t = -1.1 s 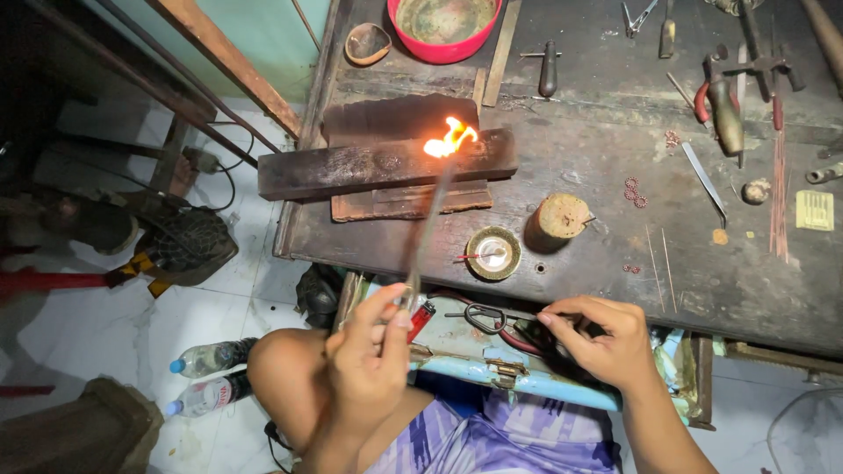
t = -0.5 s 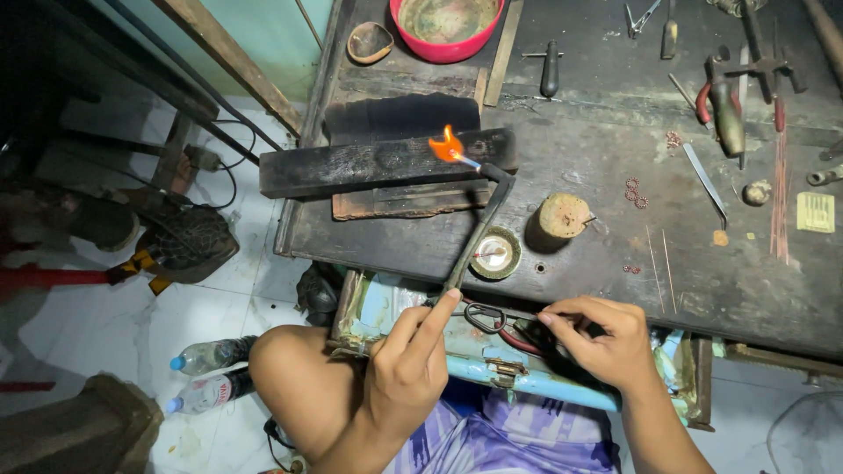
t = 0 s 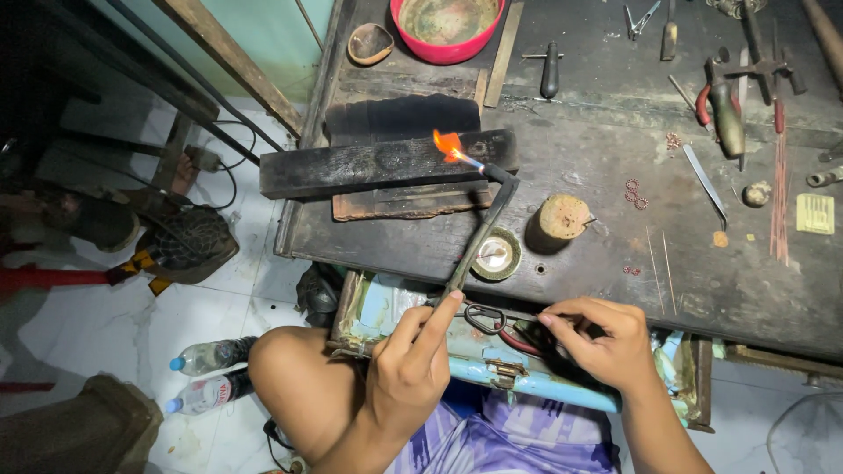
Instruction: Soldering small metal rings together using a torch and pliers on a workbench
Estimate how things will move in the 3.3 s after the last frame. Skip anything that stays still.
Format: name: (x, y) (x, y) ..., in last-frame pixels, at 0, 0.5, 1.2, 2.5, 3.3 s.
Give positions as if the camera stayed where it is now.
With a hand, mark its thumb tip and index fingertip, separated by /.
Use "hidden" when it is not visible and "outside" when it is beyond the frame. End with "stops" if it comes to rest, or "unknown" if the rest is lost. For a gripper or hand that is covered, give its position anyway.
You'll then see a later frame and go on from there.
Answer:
handheld gas soldering torch: (470, 253) (470, 252) (469, 254) (401, 244) (177, 119)
left hand: (430, 321)/(456, 297) (431, 319)/(456, 294) (428, 316)/(456, 290) (393, 293)/(382, 261) (176, 153)/(165, 128)

